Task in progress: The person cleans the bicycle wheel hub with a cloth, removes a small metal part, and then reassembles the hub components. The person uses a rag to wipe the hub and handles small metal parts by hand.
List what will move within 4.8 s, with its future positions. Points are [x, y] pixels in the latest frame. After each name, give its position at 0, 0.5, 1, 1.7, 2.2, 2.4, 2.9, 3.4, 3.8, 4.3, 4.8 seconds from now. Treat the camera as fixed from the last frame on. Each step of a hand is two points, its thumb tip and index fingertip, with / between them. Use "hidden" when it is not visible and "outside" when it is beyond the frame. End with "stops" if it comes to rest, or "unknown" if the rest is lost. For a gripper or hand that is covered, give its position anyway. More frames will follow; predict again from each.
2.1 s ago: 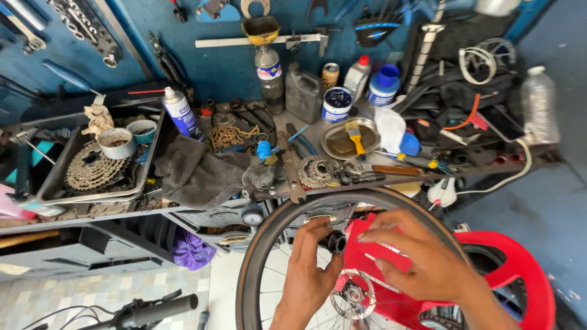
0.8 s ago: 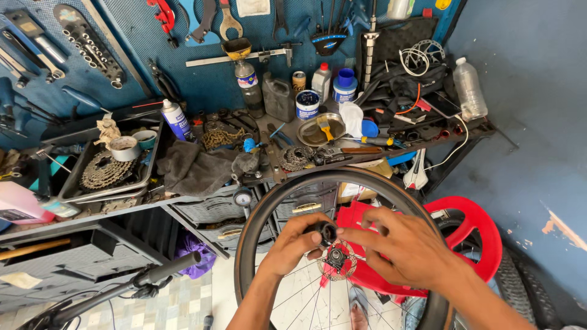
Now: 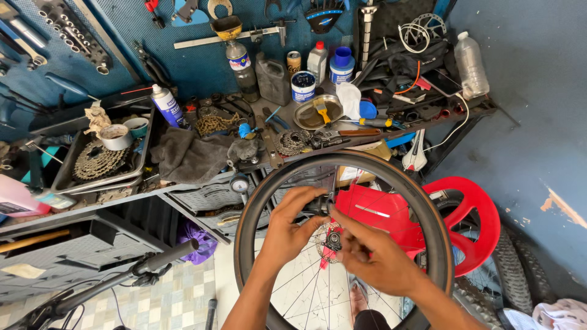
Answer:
black freehub body: [317, 205] [315, 211] [312, 211] [316, 220] [338, 221] [339, 225] [333, 244] [332, 243] [331, 242] stops
left hand: [329, 221]/[323, 191] [326, 228]/[318, 199] [325, 226]/[316, 198] [322, 238]/[321, 209] [333, 227]/[334, 212] [332, 228]/[336, 219] [330, 278]/[313, 261] [325, 281]/[316, 268] stops
right hand: [342, 260]/[333, 212] [344, 239]/[328, 206] [348, 246]/[337, 207] [350, 233]/[341, 204] [350, 236]/[350, 212] [342, 238]/[342, 216] [344, 245]/[335, 234] [342, 249]/[336, 235] [338, 251]/[336, 234] [334, 249]/[336, 235] [335, 252]/[338, 240]

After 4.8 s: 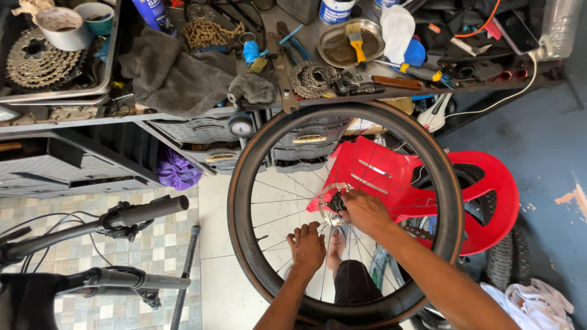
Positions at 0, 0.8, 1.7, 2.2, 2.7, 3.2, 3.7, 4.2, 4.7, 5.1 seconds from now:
black bicycle wheel with disc rotor: [340, 209] [340, 209] [340, 209] [340, 209] [340, 209] [340, 209] [343, 209] [346, 212] [372, 223] [325, 212]
black freehub body: [338, 201] [342, 203] [339, 206] [338, 207] [340, 204] [341, 208] [345, 203] [351, 210] [393, 228] [367, 215]
left hand: [322, 238]/[317, 226] [326, 240]/[321, 228] [326, 238]/[321, 226] [323, 239]/[320, 227] [322, 239]/[319, 226] [322, 240]/[319, 227] [254, 240]/[227, 228] [254, 259]/[237, 262] [251, 274]/[228, 255] outside/[62, 312]
right hand: [344, 215]/[349, 203] [338, 206]/[359, 211] [351, 221]/[337, 193] [349, 220]/[337, 193] [346, 215]/[348, 199] [352, 217]/[337, 204] [336, 220]/[353, 192] [337, 219]/[352, 204] [378, 240]/[390, 216] [346, 228]/[352, 201]

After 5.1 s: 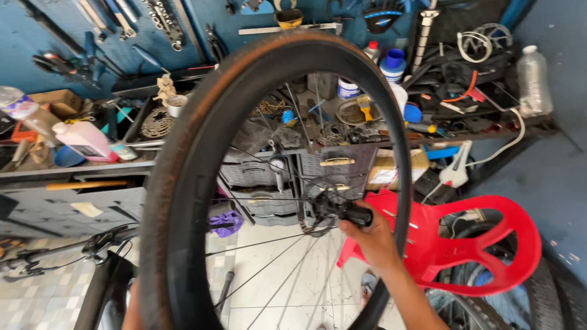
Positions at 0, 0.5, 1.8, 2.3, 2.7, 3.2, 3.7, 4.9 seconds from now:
black bicycle wheel with disc rotor: [326, 209] [272, 170] [271, 152] [261, 170] [262, 170] [258, 170] [258, 167] [257, 164]
black freehub body: [359, 216] [301, 170] [296, 156] [291, 163] [292, 156] [288, 158] [288, 154] [287, 153]
left hand: [147, 289]/[159, 245] [164, 217]/[165, 198] [181, 155]/[193, 147] [210, 176]/[218, 174] [236, 195]/[238, 187] [236, 188]/[237, 182] [233, 185]/[237, 182] [272, 227]/[276, 225]
right hand: [342, 224]/[348, 207] [291, 182]/[289, 174] [291, 178]/[285, 167] [292, 178]/[290, 155] [300, 164]/[295, 147] [296, 165]/[293, 147] [295, 162]/[290, 144] [369, 151]/[367, 148]

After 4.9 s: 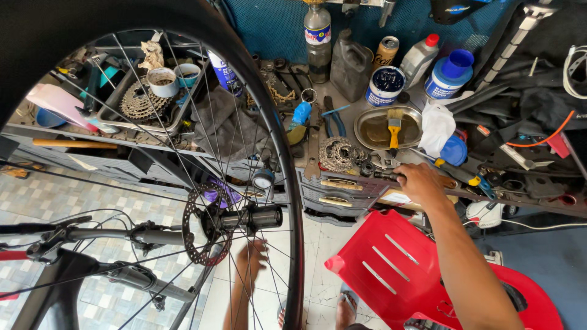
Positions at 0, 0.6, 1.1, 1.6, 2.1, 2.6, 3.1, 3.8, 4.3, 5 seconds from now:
black splined freehub body: [390, 173] [391, 187] [359, 244] [324, 308] [327, 305] [339, 294] [365, 173] stops
olive-green and grey rag: [295, 136] [295, 136] [295, 136] [295, 136] [295, 136] [295, 136] [295, 136] [293, 139] [325, 69] [367, 276]
left hand: [259, 247]/[265, 243] [329, 308]/[327, 293] [332, 301]/[328, 292] [337, 308]/[329, 313] [327, 310]/[319, 311] [336, 306]/[330, 304] [285, 273]/[285, 270] [261, 256]/[264, 252] [286, 271]/[291, 272] [319, 297]/[331, 296]
right hand: [398, 178]/[397, 172] [398, 188]/[401, 184] [322, 288]/[336, 286] [322, 293]/[338, 300] [326, 311]/[322, 289] [337, 294]/[339, 296] [411, 178]/[410, 165] [292, 144]/[288, 134] [335, 50]/[329, 55] [380, 266]/[374, 249]

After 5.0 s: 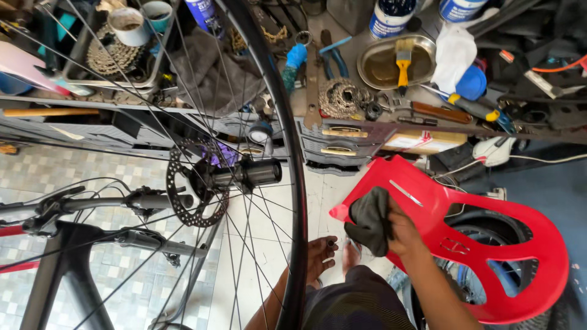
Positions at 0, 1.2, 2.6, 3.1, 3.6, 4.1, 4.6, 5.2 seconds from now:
black splined freehub body: [373, 111] [373, 111] [373, 111] [373, 111] [373, 111] [373, 111] [368, 111] [398, 109]
small metal hub end cap: [331, 243] [322, 253] [333, 250] [325, 244] [327, 241] hidden hidden hidden
olive-green and grey rag: [371, 220] [329, 244] [345, 243] [336, 240] [329, 234] [497, 60] [510, 56] [510, 56]
left hand: [323, 243]/[334, 241] [321, 242]/[325, 243] [329, 240]/[336, 239] [325, 238]/[328, 239] [325, 237]/[324, 239] [318, 245]/[313, 246] [306, 241]/[301, 240] [306, 240]/[303, 241]
right hand: [384, 210]/[377, 194] [328, 238]/[332, 241] [342, 244]/[341, 239] [335, 243]/[335, 237] [334, 240]/[335, 236] [476, 79]/[491, 70] [359, 121]/[378, 104] [418, 106]/[385, 109]

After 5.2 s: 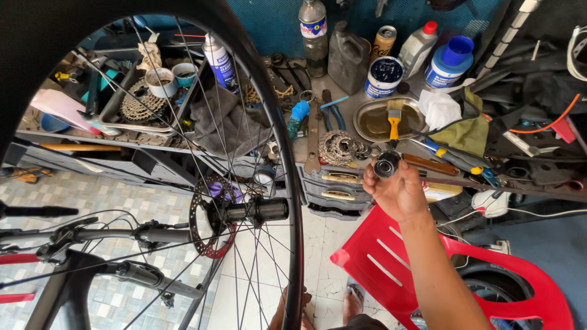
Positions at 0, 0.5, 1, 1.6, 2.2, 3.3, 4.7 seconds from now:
black bicycle wheel with disc rotor: [233, 213] [233, 213] [233, 213] [233, 213] [233, 213] [233, 213] [221, 215]
black freehub body: [273, 209] [273, 209] [273, 209] [273, 209] [273, 209] [273, 209] [258, 202]
black splined freehub body: [386, 166] [392, 182] [383, 190] [373, 192] [391, 172] [393, 172] [380, 148]
left hand: [307, 287]/[303, 288] [310, 298]/[304, 292] [313, 297]/[305, 291] [310, 305]/[302, 286] [312, 300]/[308, 292] [316, 310]/[316, 305] [220, 225]/[225, 221]
right hand: [405, 163]/[378, 164] [413, 183]/[379, 179] [403, 197]/[373, 181] [394, 199]/[364, 180] [415, 165]/[374, 172] [419, 164]/[376, 175] [379, 153]/[384, 144]

